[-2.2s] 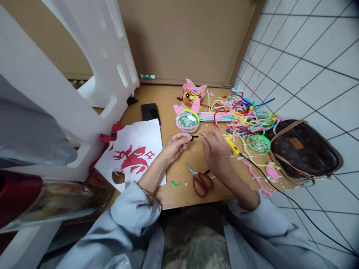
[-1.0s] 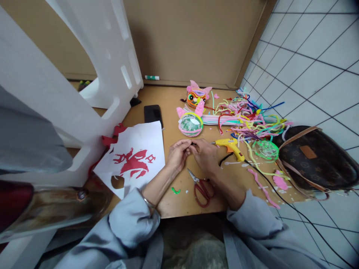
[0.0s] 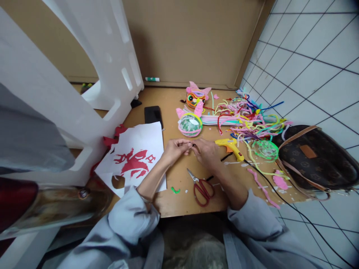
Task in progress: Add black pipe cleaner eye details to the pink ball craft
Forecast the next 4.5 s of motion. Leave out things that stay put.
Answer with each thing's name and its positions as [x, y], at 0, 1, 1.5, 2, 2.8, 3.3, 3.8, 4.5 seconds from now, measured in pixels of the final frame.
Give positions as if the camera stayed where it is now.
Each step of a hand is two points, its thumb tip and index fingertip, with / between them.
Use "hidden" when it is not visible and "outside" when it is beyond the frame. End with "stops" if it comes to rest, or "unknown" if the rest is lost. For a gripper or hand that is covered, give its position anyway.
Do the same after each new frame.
left hand: [195, 145]/[194, 146] [192, 141]/[189, 143] [193, 142]/[190, 144] [189, 137]/[189, 141] [194, 142]/[191, 142] stops
right hand: [192, 147]/[190, 146] [192, 144]/[189, 145] [192, 144]/[191, 145] [194, 143]/[191, 140] [193, 143]/[191, 138] [197, 140]/[195, 142] [196, 144]/[199, 148] [199, 142]/[197, 145]

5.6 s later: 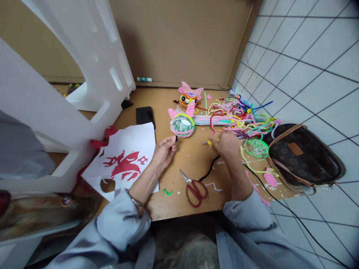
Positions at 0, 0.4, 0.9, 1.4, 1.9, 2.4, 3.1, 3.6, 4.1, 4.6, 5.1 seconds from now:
yellow hot glue gun: [216, 140] [220, 143] [210, 129] [207, 130] stops
right hand: [210, 138]/[218, 138] [217, 149]/[224, 147] [208, 136]/[216, 132] [206, 136]/[214, 134] stops

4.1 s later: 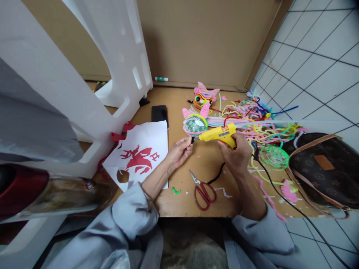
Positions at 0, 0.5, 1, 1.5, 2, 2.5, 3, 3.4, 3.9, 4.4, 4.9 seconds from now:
small black pipe cleaner piece: [192, 140] [193, 140] [193, 140] [193, 141] [193, 141] [193, 140] [193, 140] [193, 140] [194, 141] [197, 145] [199, 145]
yellow hot glue gun: [222, 133] [222, 133] [222, 133] [223, 134] [222, 134] [224, 133] [222, 134] [229, 131] [224, 142] [231, 150] [231, 150]
left hand: [194, 138]/[190, 143] [195, 139]/[191, 143] [195, 139]/[191, 143] [195, 139]/[191, 143] [195, 139]/[192, 143] [195, 139]/[191, 144] [194, 140]/[192, 144] [194, 139]/[191, 143] [196, 141]/[194, 143] [200, 144]/[197, 147] [200, 144]/[198, 148]
right hand: [218, 141]/[227, 139] [218, 140]/[227, 139] [219, 141]/[228, 139] [219, 141]/[228, 139] [220, 141]/[228, 138] [221, 140]/[229, 139] [220, 141]/[227, 139] [224, 139]/[234, 136] [223, 144]/[231, 145] [211, 144]/[207, 144] [206, 146]/[199, 146]

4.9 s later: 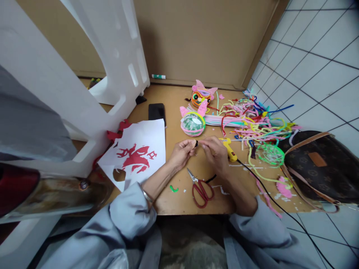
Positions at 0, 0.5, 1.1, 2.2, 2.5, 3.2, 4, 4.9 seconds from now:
right hand: [204, 144]/[197, 144] [202, 145]/[196, 146] [200, 146]/[194, 145] [197, 146]/[196, 143] [195, 147]/[197, 146] [202, 143]/[202, 141] [198, 147]/[198, 145] [197, 149]/[198, 147]

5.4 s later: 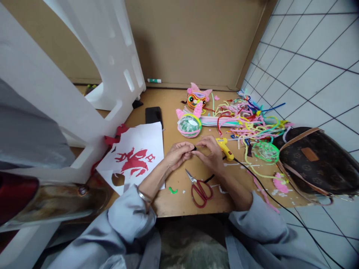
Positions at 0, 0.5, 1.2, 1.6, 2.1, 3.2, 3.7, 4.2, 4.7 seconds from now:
small black pipe cleaner piece: [195, 149] [195, 148] [196, 148] [194, 145] [190, 142] stops
left hand: [196, 147]/[193, 149] [195, 146]/[193, 150] [196, 146]/[194, 149] [195, 144]/[192, 147] [192, 141]/[189, 143] stops
right hand: [193, 150]/[196, 147] [194, 149]/[196, 148] [194, 149]/[195, 147] [193, 149]/[195, 144] [185, 170]/[188, 171] [188, 167]/[189, 171] [203, 146]/[204, 148] [204, 151]/[203, 153] [202, 154]/[201, 158]

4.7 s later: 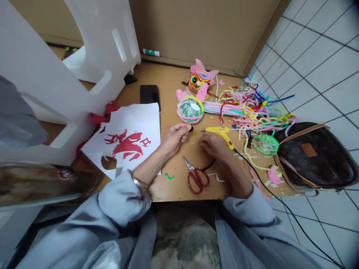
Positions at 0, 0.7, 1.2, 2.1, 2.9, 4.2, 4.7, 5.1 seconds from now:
right hand: [201, 143]/[199, 146] [213, 128]/[214, 133] [213, 126]/[216, 126] [211, 128]/[208, 131] [208, 129]/[207, 133] [203, 128]/[199, 130] [193, 136]/[196, 144] [193, 139]/[195, 136]

